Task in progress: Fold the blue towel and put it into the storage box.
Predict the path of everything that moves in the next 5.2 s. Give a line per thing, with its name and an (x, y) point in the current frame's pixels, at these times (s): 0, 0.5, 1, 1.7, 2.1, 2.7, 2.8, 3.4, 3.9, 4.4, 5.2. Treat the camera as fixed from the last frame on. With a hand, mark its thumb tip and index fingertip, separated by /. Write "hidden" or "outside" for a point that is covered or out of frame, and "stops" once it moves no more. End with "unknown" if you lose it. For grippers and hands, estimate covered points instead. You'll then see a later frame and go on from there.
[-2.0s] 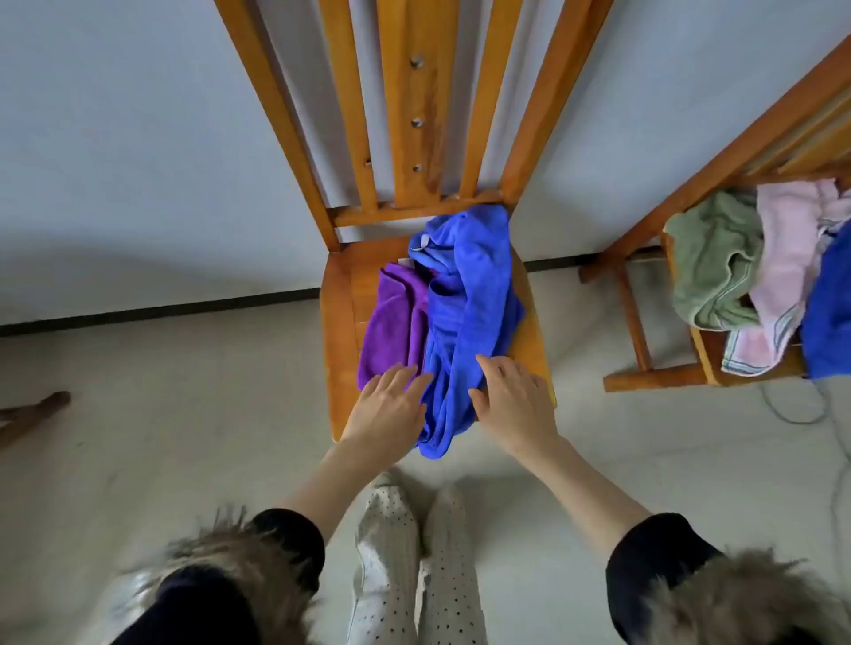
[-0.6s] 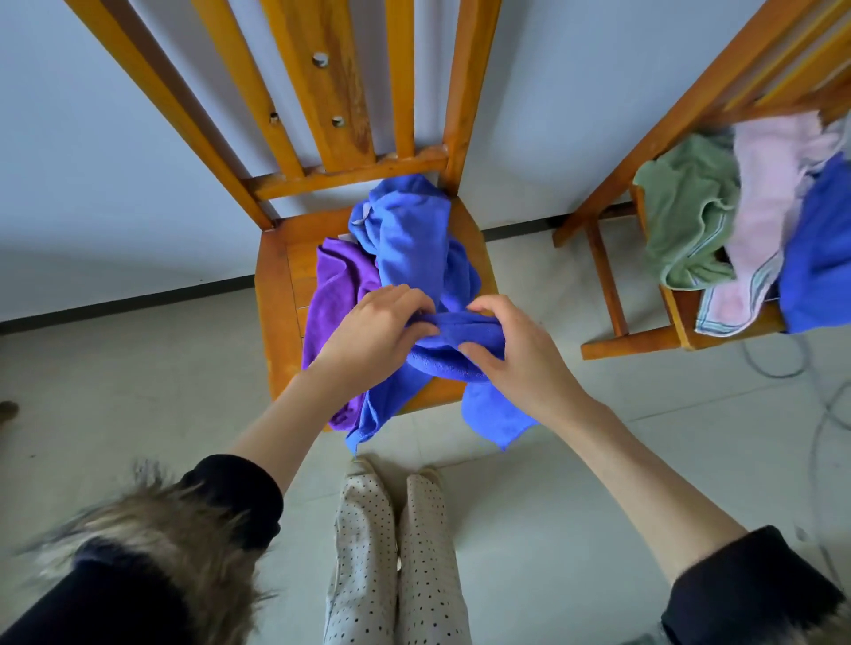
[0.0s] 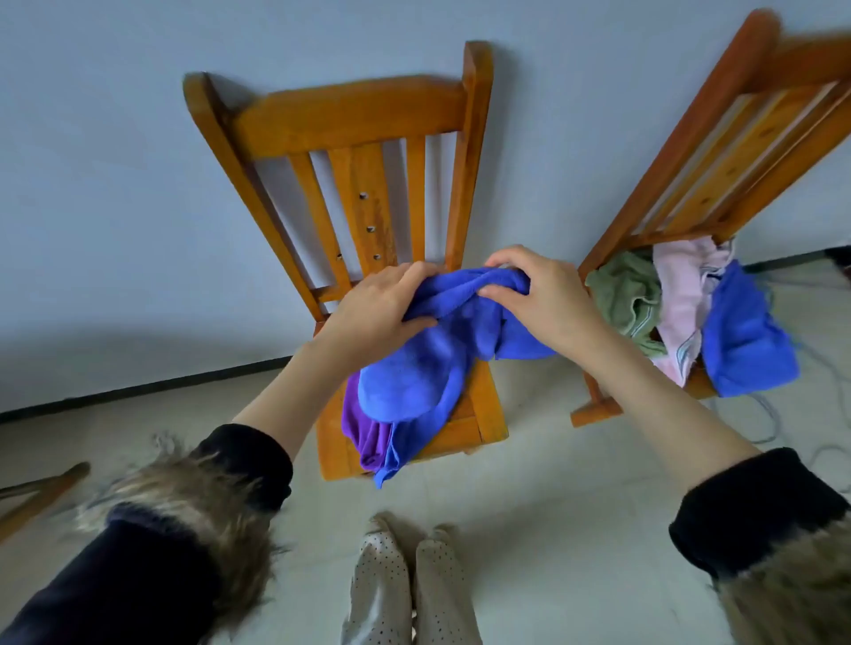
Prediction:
blue towel: (445, 326) (428, 341) (341, 287) outside outside hidden hidden hidden hidden outside outside
left hand: (440, 315)/(438, 270) (376, 316)/(385, 315) (216, 264)/(195, 259) outside unknown
right hand: (483, 285)/(485, 266) (443, 291)/(452, 286) (291, 249)/(322, 218) outside unknown

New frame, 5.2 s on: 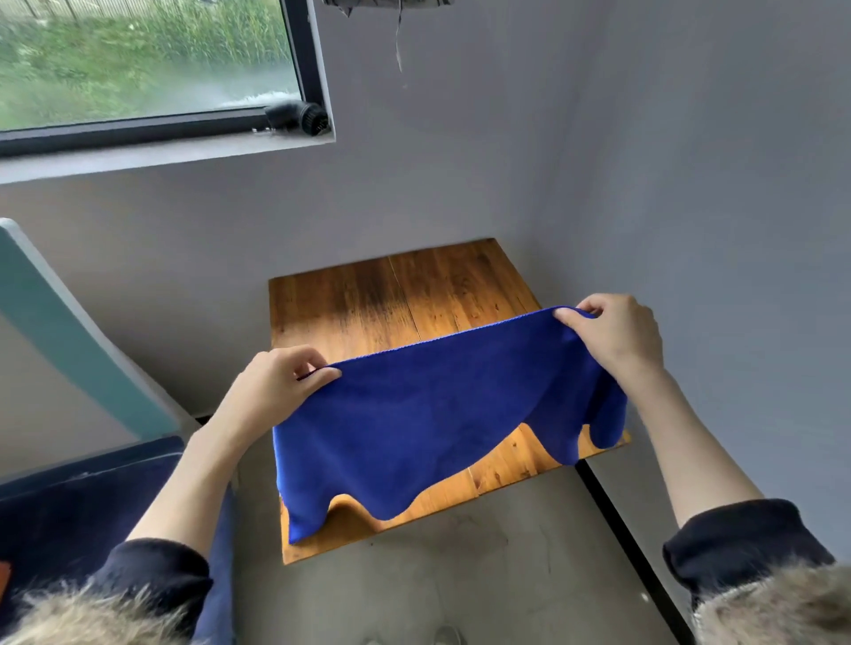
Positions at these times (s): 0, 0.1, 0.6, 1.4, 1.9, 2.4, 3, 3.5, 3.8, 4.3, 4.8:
blue towel: (439, 406) (442, 414) (429, 405) (411, 392) (418, 400) (428, 389) (426, 389) (411, 375) stops
left hand: (335, 369)/(328, 379) (345, 375)/(334, 387) (333, 324)/(333, 328) (354, 357)/(351, 340) (344, 373)/(349, 357) (328, 345)/(320, 342) (308, 360)/(310, 356) (270, 335)/(270, 336) (252, 321)/(251, 317) (315, 356)/(303, 332) (339, 350)/(341, 326)
right hand: (560, 305)/(575, 324) (563, 310)/(595, 341) (506, 282)/(517, 289) (410, 329)/(414, 316) (404, 371)/(406, 359) (360, 365)/(369, 346) (361, 364)/(370, 347) (361, 363)/(370, 346) (361, 364)/(370, 348) (343, 348)/(358, 329) (369, 341)/(373, 324)

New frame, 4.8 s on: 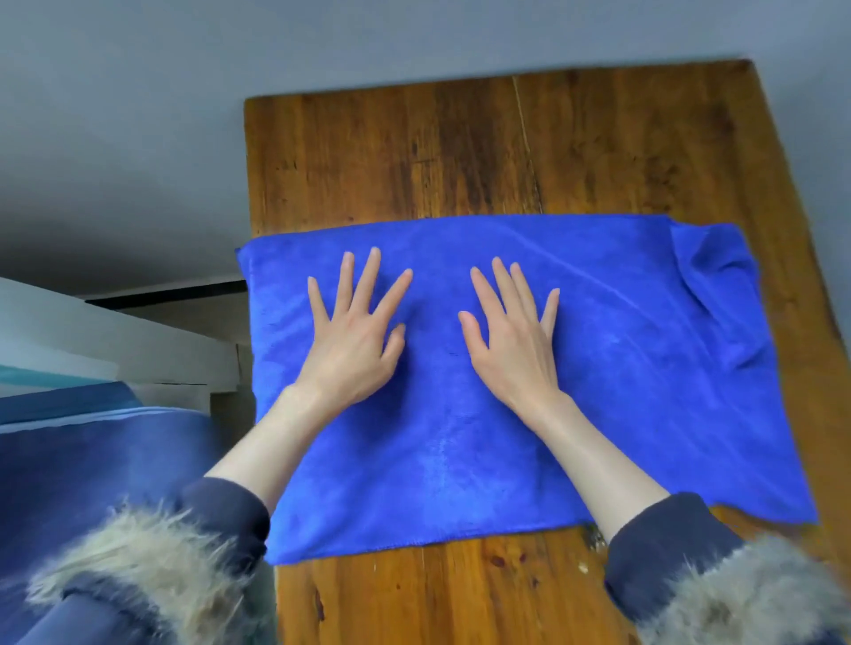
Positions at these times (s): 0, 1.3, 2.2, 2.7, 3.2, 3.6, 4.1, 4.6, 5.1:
blue towel: (532, 379) (544, 339) (665, 404) (734, 410) (677, 421) (667, 458) (562, 466) (525, 419) (576, 404)
left hand: (396, 321)/(403, 265) (715, 354)/(714, 352) outside outside (775, 318)/(778, 312) (833, 319)/(837, 318) (433, 328)/(470, 346) (408, 391)/(440, 361) (483, 504)/(495, 445)
right hand: (463, 313)/(474, 268) (753, 423)/(740, 426) outside outside outside outside (590, 526)/(588, 521) (499, 503)/(549, 465) (624, 485)/(635, 435)

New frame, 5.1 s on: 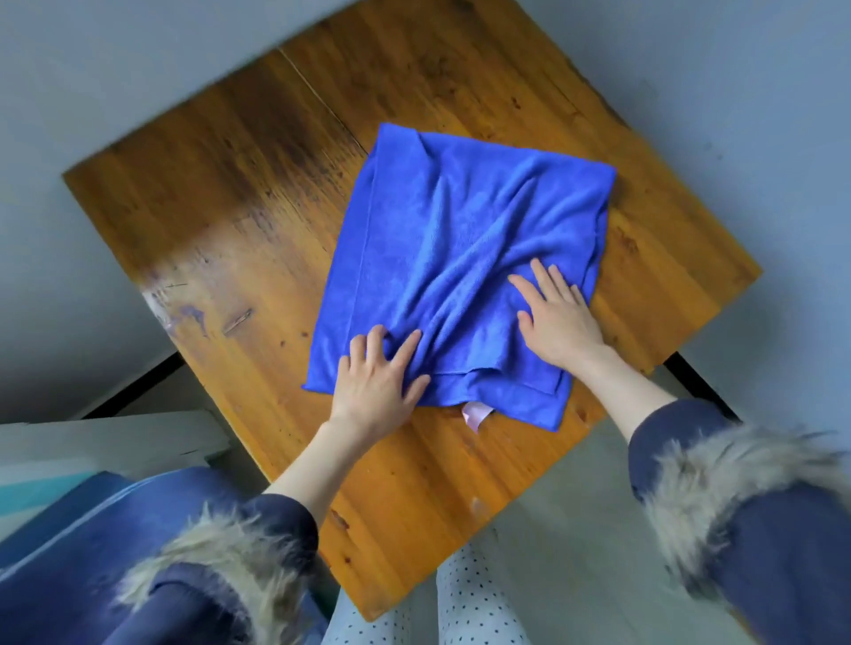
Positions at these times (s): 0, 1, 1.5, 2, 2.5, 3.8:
blue towel: (463, 273) (495, 249) (487, 255) (491, 255) (525, 214) outside
left hand: (423, 377)/(413, 332) (359, 357)/(370, 349) (387, 400)/(388, 387) (382, 383)/(386, 377) (335, 218)/(348, 211) unknown
right hand: (523, 310)/(515, 271) (601, 323)/(592, 319) (587, 377)/(591, 361) (595, 366)/(597, 363) (687, 254)/(680, 242) unknown

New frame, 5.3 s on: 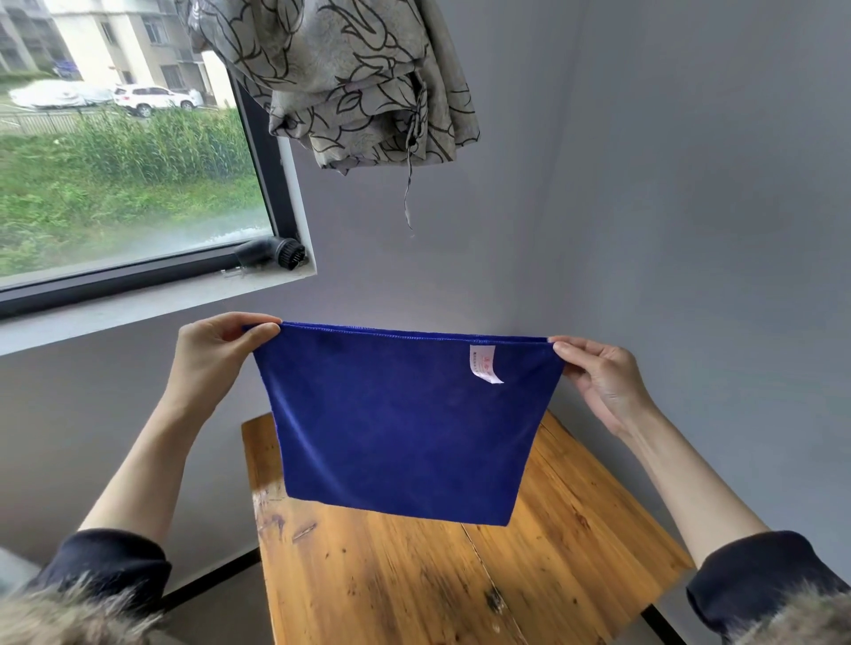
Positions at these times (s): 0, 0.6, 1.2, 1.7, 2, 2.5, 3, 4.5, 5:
blue towel: (406, 419) (408, 415) (407, 425) (401, 383) (409, 465) (426, 581) (426, 557) (423, 563) (423, 564)
left hand: (275, 326)/(278, 320) (266, 333)/(269, 326) (277, 354)/(283, 355) (294, 349)/(297, 347) (307, 493)/(311, 495) (322, 609)/(326, 615) (329, 508)/(332, 510) (329, 511)/(326, 533) (333, 509)/(315, 511)
right hand: (556, 348)/(550, 342) (555, 335)/(550, 328) (535, 340)/(531, 330) (523, 334)/(518, 321) (524, 459)/(516, 448) (546, 578)/(539, 566) (511, 487)/(504, 478) (505, 489)/(506, 507) (500, 488)/(510, 487)

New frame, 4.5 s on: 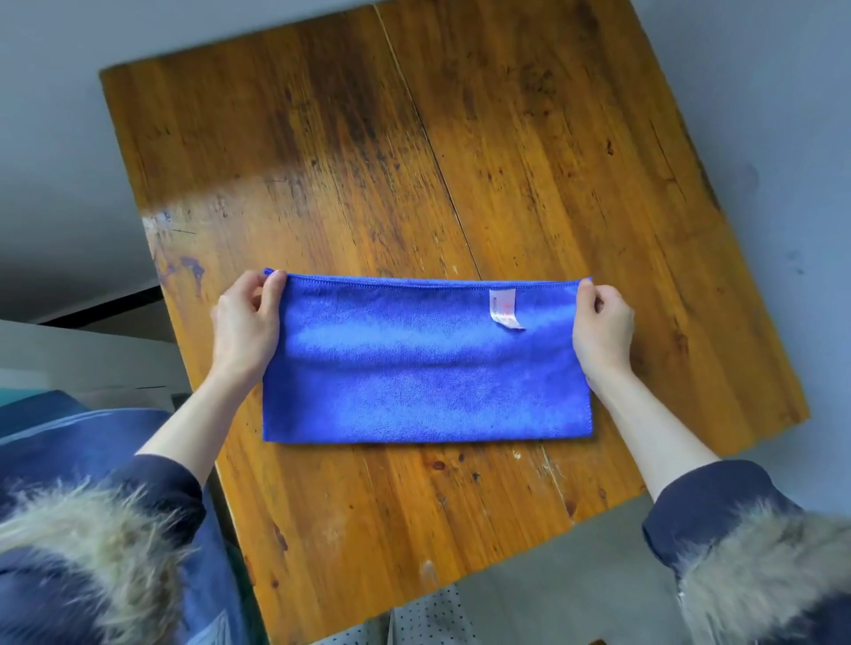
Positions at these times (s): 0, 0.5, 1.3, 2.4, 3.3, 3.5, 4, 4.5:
blue towel: (428, 359) (429, 360) (429, 360) (429, 360) (395, 340) (385, 345) (344, 331) (386, 317)
left hand: (276, 269)/(274, 302) (282, 268)/(252, 263) (423, 369)/(434, 326) (358, 410)/(353, 364) (233, 356)/(177, 362) (212, 363)/(192, 380) (168, 338)/(173, 363) (395, 343)/(373, 333)
right hand: (587, 281)/(584, 312) (582, 280)/(595, 278) (443, 375)/(451, 331) (456, 387)/(474, 331) (334, 383)/(350, 326) (318, 396)/(328, 338) (308, 373)/(312, 318) (484, 358)/(469, 349)

